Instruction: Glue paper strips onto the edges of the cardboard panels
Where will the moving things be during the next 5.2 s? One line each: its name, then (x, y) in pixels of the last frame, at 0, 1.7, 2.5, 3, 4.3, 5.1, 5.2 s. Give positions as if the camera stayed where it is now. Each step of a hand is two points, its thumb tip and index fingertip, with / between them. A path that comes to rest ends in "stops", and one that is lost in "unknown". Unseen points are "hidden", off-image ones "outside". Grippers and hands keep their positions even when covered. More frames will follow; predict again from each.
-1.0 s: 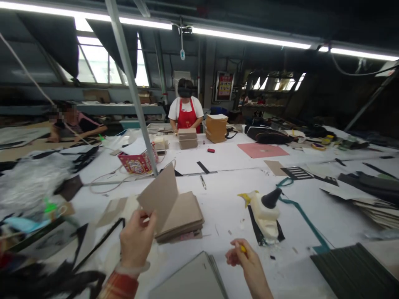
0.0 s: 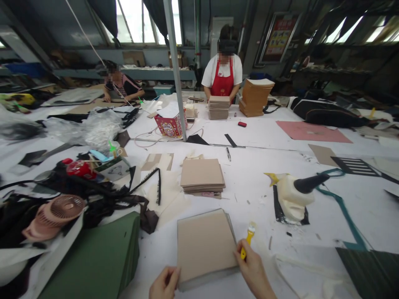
yellow glue brush: (247, 243) (241, 235) (226, 223) (205, 218) (247, 215) (204, 208) (216, 211)
white paper strip: hidden hidden hidden hidden (173, 198) (187, 225) (192, 230)
left hand: (180, 267)/(180, 278) (181, 258)/(179, 271) (212, 258)/(207, 239) (211, 259)/(206, 239) (171, 205)/(171, 208) (184, 228)/(185, 215) (188, 234)/(187, 235)
right hand: (235, 251)/(238, 254) (234, 245)/(233, 247) (222, 226)/(218, 219) (204, 219)/(201, 220) (244, 215)/(243, 211) (193, 221)/(196, 223) (203, 221)/(207, 225)

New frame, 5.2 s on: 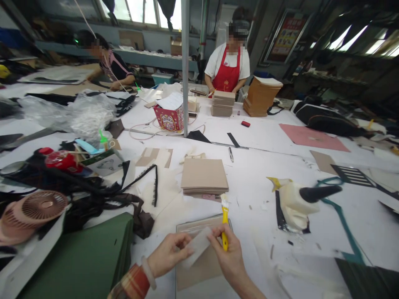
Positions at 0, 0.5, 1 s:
yellow glue brush: (225, 223) (239, 225) (245, 223)
white paper strip: (198, 246) (211, 241) (206, 237)
left hand: (193, 251)/(191, 250) (198, 240)/(194, 220) (189, 238)/(182, 246)
right hand: (211, 235)/(215, 240) (224, 231)/(229, 235) (231, 228)/(235, 230)

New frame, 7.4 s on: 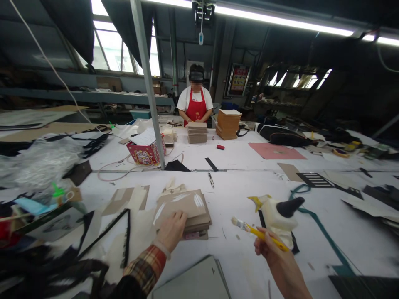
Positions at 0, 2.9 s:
yellow glue brush: (259, 234) (234, 284)
brown cardboard panel: (181, 208) outside
left hand: (182, 220)/(184, 222) outside
right hand: (265, 236)/(257, 231) outside

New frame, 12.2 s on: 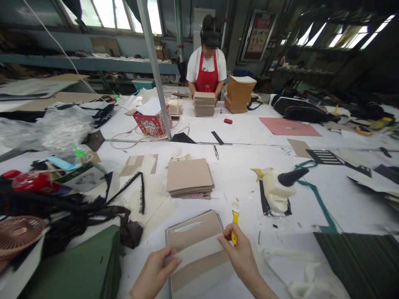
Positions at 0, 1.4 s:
yellow glue brush: (234, 225) (223, 203)
white paper strip: (198, 251) (191, 224)
left hand: (181, 257)/(179, 261) (174, 230)/(169, 239)
right hand: (221, 237)/(226, 239) (214, 212)/(215, 211)

